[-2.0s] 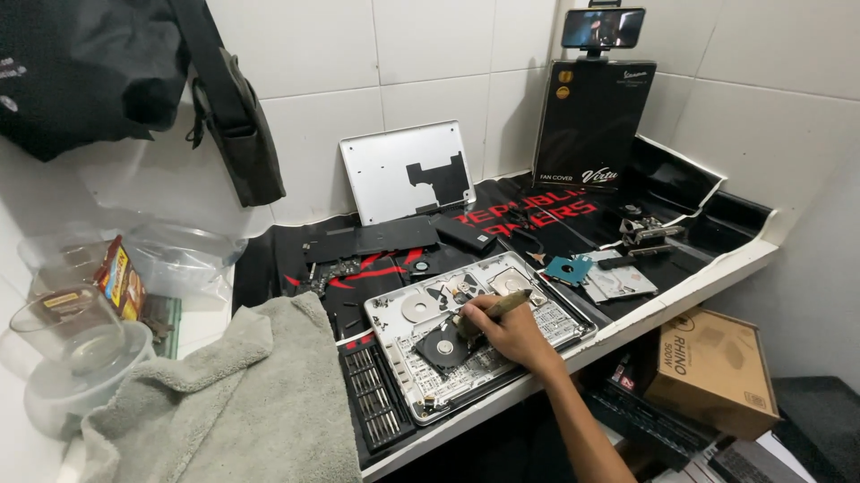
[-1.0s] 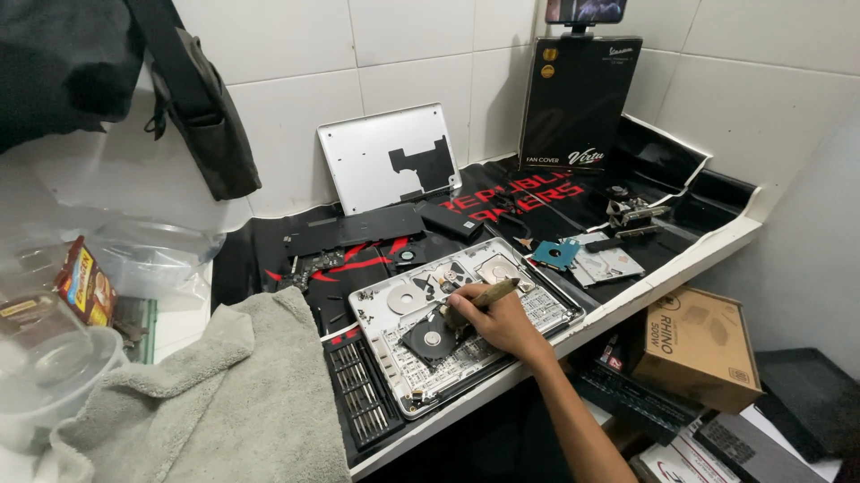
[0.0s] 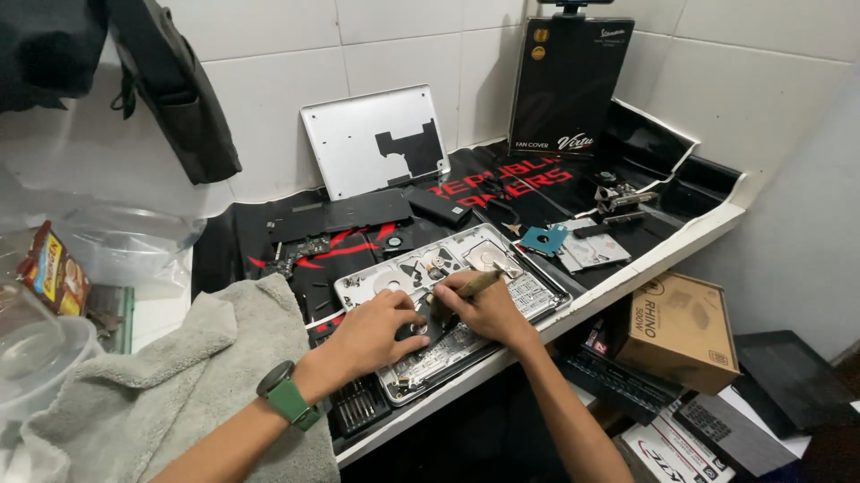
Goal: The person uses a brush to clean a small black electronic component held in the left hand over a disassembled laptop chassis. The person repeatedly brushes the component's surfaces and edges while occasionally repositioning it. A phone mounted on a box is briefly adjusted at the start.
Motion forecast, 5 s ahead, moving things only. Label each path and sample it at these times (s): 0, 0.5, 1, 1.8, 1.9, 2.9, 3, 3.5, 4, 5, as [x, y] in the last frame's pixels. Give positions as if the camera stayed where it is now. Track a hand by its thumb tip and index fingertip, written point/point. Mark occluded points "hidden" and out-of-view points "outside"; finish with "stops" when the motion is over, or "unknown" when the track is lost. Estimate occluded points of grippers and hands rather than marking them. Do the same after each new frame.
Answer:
black laptop cooling fan: [422, 322] [420, 321] [423, 319] [421, 317] [424, 314] [405, 310] [411, 309] [415, 309] [405, 309] [414, 311]
wooden-handled brush: [470, 287] [469, 288] [474, 289] [482, 289] [485, 287] [454, 307] [462, 302] [474, 302] [454, 307] [477, 300]
left hand: [426, 342]/[419, 327] [423, 338]/[420, 329] [428, 334]/[421, 326] [429, 347]/[420, 295] [430, 347]/[425, 289] [424, 322]/[421, 288] stops
right hand: [433, 287]/[435, 297] [429, 289]/[431, 298] [433, 289]/[435, 297] [445, 283]/[434, 265] [449, 280]/[438, 258] [423, 302]/[421, 291] [433, 296]/[431, 285] [445, 294]/[443, 285] [423, 303]/[422, 296] [436, 298]/[437, 303]

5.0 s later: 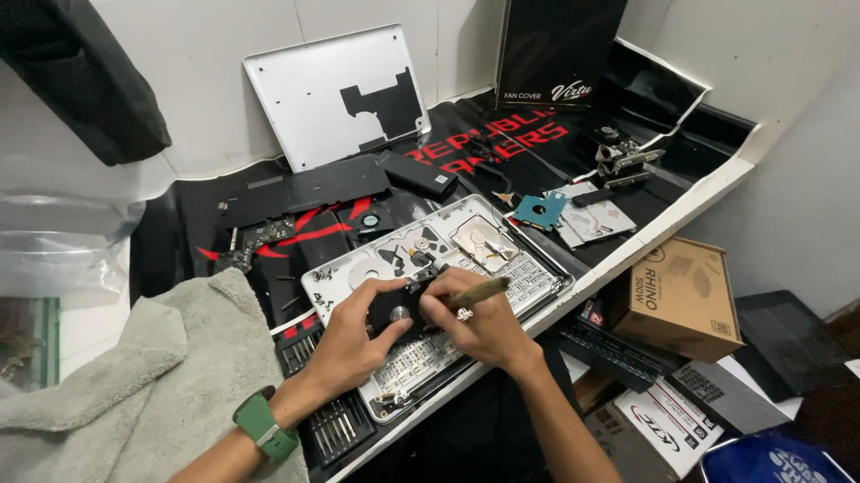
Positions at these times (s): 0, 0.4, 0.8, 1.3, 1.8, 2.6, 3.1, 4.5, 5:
black laptop cooling fan: [396, 311] [397, 304] [403, 295] [401, 295] [400, 299] [397, 301] stops
wooden-handled brush: [470, 295] [436, 287] [447, 291] [440, 295] [437, 298] [436, 302] stops
left hand: [406, 323]/[403, 282] [394, 306]/[393, 274] [402, 317]/[391, 269] [405, 314]/[394, 266] [391, 303]/[396, 274] [394, 305]/[397, 283] [406, 322]/[399, 287] [402, 320]/[393, 279] [402, 310]/[397, 285]
right hand: [422, 297]/[424, 301] [425, 276]/[421, 248] [423, 282]/[428, 267] [425, 286]/[428, 266] [423, 288]/[426, 271] [421, 291]/[425, 275] [419, 293]/[424, 278] stops

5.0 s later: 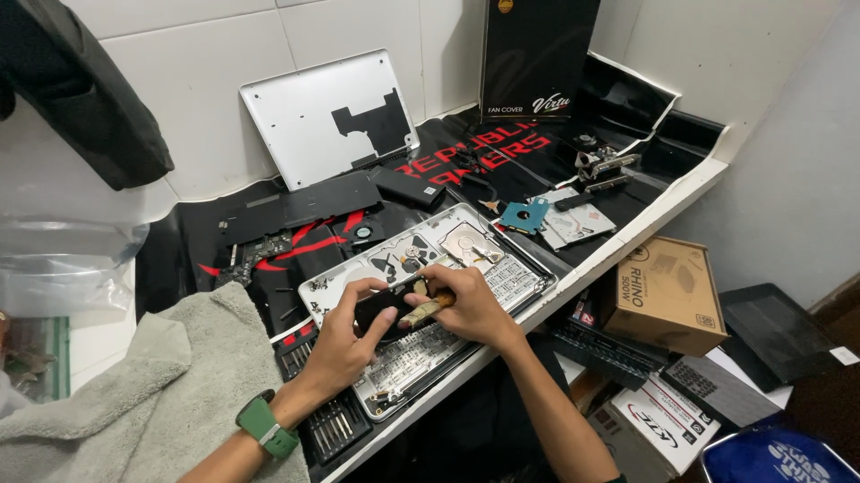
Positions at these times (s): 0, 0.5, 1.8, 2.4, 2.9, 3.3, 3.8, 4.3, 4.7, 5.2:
wooden-handled brush: [425, 310] [425, 309] [423, 309] [423, 310] [425, 310] [423, 310] [454, 284] [457, 294] [459, 288] [510, 245]
left hand: [393, 312]/[388, 290] [398, 322]/[389, 289] [391, 310]/[387, 288] [391, 317]/[385, 282] [390, 310]/[384, 283] [392, 320]/[384, 282] [377, 303]/[384, 289] [385, 306]/[389, 286] stops
right hand: [406, 301]/[415, 288] [407, 301]/[415, 289] [407, 301]/[414, 286] [407, 300]/[412, 283] [407, 301]/[414, 284] [407, 301]/[414, 284] [431, 274]/[420, 274] [410, 291]/[419, 286] [409, 293]/[410, 298] [468, 234]/[470, 222]

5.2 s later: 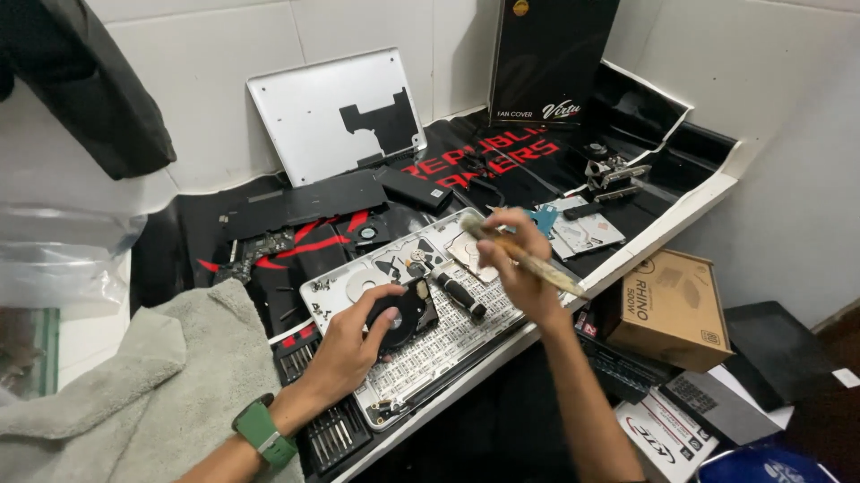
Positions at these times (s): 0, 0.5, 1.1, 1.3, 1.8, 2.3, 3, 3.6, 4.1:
wooden-handled brush: [521, 256] [496, 272] [487, 260] [484, 256] hidden hidden hidden hidden hidden
black and silver screwdriver: [457, 293] [457, 293] [457, 293] [457, 295] [452, 266] [448, 267] [448, 270] [450, 265] [458, 257]
right hand: [478, 243]/[481, 231] [478, 268]/[461, 256] [463, 290]/[457, 272] [447, 316]/[450, 287] [450, 273]/[448, 260] [450, 273]/[446, 261] [456, 273]/[449, 265] [462, 267]/[455, 258] [468, 259]/[470, 248]

